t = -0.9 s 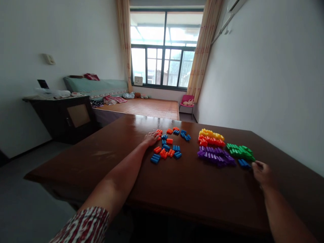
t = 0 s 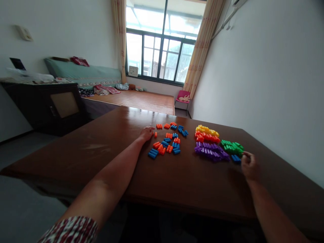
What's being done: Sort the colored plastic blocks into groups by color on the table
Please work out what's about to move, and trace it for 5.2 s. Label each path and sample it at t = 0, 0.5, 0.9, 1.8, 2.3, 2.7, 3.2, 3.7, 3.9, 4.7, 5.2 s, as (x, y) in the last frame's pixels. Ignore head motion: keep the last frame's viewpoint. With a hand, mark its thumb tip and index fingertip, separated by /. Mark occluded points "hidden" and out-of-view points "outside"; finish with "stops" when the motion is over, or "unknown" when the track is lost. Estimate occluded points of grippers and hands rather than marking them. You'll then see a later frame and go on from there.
orange ridged block: (177, 140) (177, 140) (211, 134) hidden hidden hidden hidden hidden hidden hidden hidden
orange ridged block: (169, 136) (169, 136) (169, 136) (169, 137) (175, 138) (194, 139) (218, 141) hidden hidden hidden hidden
orange ridged block: (170, 149) (170, 149) (170, 149) (170, 149) (170, 149) (170, 149) (170, 149) (170, 149) (170, 150) (214, 139) hidden
right hand: (242, 155)/(240, 152) (175, 139)/(179, 140) (204, 135)/(207, 135) (170, 139)/(166, 139) (176, 139)/(173, 136) unknown

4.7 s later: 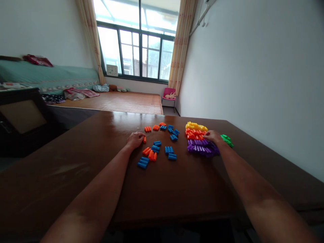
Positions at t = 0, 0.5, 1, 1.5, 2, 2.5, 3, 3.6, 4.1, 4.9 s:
orange ridged block: (152, 156) (154, 157) (162, 162) (190, 133) hidden hidden hidden hidden hidden hidden
orange ridged block: (148, 129) (148, 129) (148, 129) (148, 129) (148, 129) (146, 130) (176, 133) (210, 136) hidden hidden
orange ridged block: (147, 151) (147, 151) (147, 151) (147, 151) (147, 151) (147, 151) (147, 151) (147, 151) (147, 151) (163, 137)
right hand: (204, 132)/(205, 130) (157, 154)/(148, 155) (167, 158)/(161, 159) (188, 138)/(185, 132) (190, 131)/(190, 128) (149, 132)/(144, 128) unknown

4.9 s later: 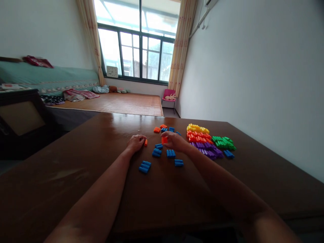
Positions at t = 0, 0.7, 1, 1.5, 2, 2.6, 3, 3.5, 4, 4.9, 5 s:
orange ridged block: (165, 140) (196, 132) hidden hidden hidden hidden hidden hidden hidden hidden hidden
orange ridged block: (157, 130) (157, 130) (157, 130) (155, 136) (199, 134) hidden hidden hidden hidden hidden hidden
orange ridged block: (164, 126) (164, 126) (164, 126) (164, 126) (164, 126) (164, 126) (161, 127) (162, 132) (163, 138) stops
blue ridged block: (165, 130) (165, 130) (165, 130) (165, 130) (165, 130) (164, 130) (158, 143) stops
blue ridged block: hidden hidden hidden hidden hidden hidden (173, 148) (173, 148) (174, 146) (237, 154) (235, 153)
right hand: (166, 144)/(161, 138) (191, 132)/(190, 129) (160, 133)/(159, 129) (157, 137)/(154, 134) (197, 136)/(194, 130) (163, 132)/(164, 129) (159, 125)/(158, 127) (157, 138)/(154, 138) (176, 150)/(174, 145) (239, 156)/(236, 150) (238, 157)/(234, 150)

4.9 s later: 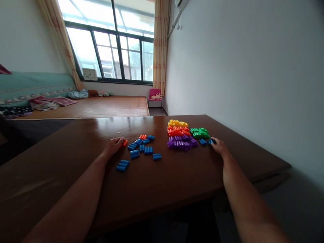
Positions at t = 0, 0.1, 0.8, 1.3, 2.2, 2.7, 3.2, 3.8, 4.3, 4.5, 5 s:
blue ridged block: (138, 142) (138, 142) (138, 142) (138, 142) (138, 142) (138, 142) (136, 144) (211, 130) (204, 140) (205, 139) hidden
blue ridged block: (150, 138) (150, 138) (150, 138) (152, 135) (212, 141) (210, 142) (207, 144) hidden hidden hidden hidden
right hand: (212, 144)/(210, 139) (212, 144)/(209, 138) (168, 143)/(163, 139) (154, 138)/(151, 135) (214, 139)/(213, 138) (190, 131)/(189, 129) (136, 145)/(135, 143) (210, 132)/(210, 127) (202, 142)/(200, 137) (205, 140)/(203, 134) (145, 149)/(142, 146)

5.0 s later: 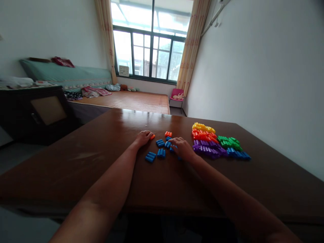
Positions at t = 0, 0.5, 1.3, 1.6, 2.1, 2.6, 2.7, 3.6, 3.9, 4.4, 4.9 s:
blue ridged block: (150, 157) (150, 157) (239, 150) (238, 150) hidden hidden hidden hidden hidden hidden hidden
blue ridged block: (174, 147) (174, 147) (174, 147) (174, 147) (174, 147) (198, 140) (230, 144) (239, 159) stops
blue ridged block: (169, 139) (169, 139) (169, 139) (169, 139) (169, 139) (169, 139) (169, 139) (169, 139) (169, 139) (175, 139) (243, 150)
right hand: (172, 146)/(168, 142) (149, 164)/(146, 156) (244, 148)/(245, 150) (247, 149)/(246, 151) (180, 149)/(178, 145) (196, 144)/(196, 135) (224, 147)/(226, 139) (204, 150)/(202, 146) (174, 142)/(168, 138) (171, 142)/(172, 141) (245, 150)/(247, 151)

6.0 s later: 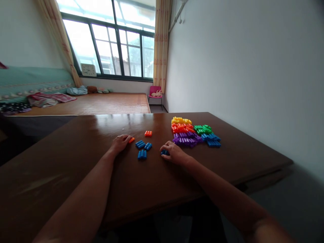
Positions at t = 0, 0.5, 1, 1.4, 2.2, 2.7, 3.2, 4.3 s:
blue ridged block: (165, 153) (215, 140) hidden hidden hidden hidden hidden hidden
blue ridged block: (140, 144) (140, 144) (140, 144) (140, 146) (221, 135) hidden hidden hidden
blue ridged block: (148, 146) (148, 146) (148, 146) (148, 146) (148, 146) (148, 146) (148, 146) (213, 132)
right hand: (162, 156)/(161, 152) (214, 143)/(211, 138) (189, 140)/(185, 138) (144, 145)/(139, 141) (217, 136)/(221, 133) (223, 137)/(222, 140) (156, 149)/(149, 144) (208, 131)/(208, 129)

